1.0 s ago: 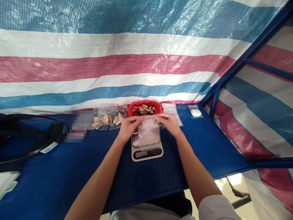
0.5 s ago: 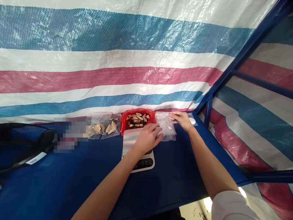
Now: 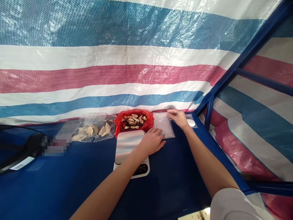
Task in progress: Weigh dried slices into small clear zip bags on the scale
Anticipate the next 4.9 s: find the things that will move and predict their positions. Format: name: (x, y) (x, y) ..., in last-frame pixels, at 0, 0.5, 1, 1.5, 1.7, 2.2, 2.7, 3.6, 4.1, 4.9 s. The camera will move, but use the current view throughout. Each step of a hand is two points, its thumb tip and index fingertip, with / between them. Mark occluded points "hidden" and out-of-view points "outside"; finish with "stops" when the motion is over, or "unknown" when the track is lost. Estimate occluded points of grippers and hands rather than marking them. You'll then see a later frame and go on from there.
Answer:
clear zip bag filled with dried slices: (85, 130) (85, 130) (85, 130) (85, 130) (85, 130) (85, 130) (85, 130) (85, 130) (91, 126) (96, 124)
left hand: (165, 142)/(164, 138) (166, 142)/(164, 138) (163, 142)/(162, 138) (129, 138)/(131, 133) (112, 144)/(116, 137) (112, 152)/(114, 141) (110, 150)/(113, 142) (98, 130)/(99, 124) (94, 129)/(97, 125) (98, 126)/(99, 123)
right hand: (167, 114)/(167, 112) (162, 125)/(158, 122) (162, 124)/(158, 121) (158, 140)/(152, 134) (152, 148)/(149, 141) (151, 150)/(147, 142) (152, 150)/(147, 143) (152, 139)/(148, 135) (152, 138)/(148, 134) (148, 138)/(142, 134)

